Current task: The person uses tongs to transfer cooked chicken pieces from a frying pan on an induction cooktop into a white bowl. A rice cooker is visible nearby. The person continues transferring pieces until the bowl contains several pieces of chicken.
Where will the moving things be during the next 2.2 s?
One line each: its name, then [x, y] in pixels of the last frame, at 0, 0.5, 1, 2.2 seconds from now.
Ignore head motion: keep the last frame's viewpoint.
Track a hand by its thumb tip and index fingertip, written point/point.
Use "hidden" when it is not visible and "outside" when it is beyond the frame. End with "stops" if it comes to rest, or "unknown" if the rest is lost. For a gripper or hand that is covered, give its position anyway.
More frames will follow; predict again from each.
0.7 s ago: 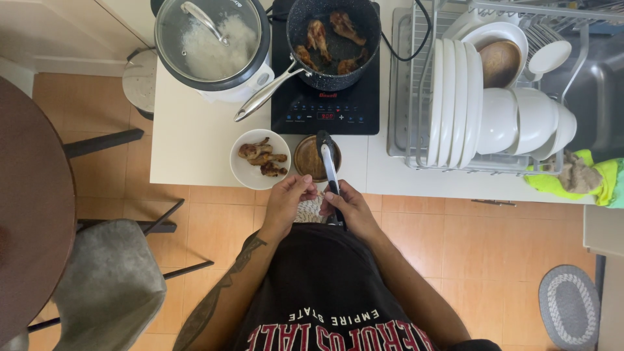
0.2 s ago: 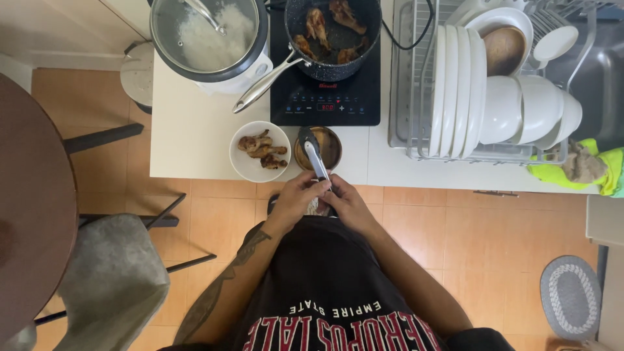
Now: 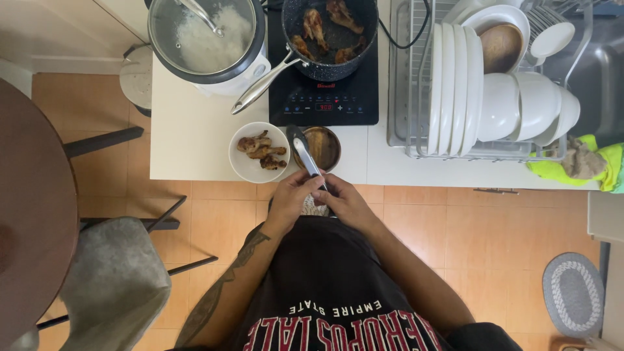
metal tongs with black tips: [311, 167] [301, 166] [297, 164] [311, 166]
left hand: [319, 180]/[324, 174] [307, 173]/[311, 167] [304, 173]/[308, 168] [318, 184]/[321, 176]
right hand: [317, 192]/[310, 183] [344, 151]/[352, 148] [347, 144]/[354, 144] [313, 193]/[306, 179]

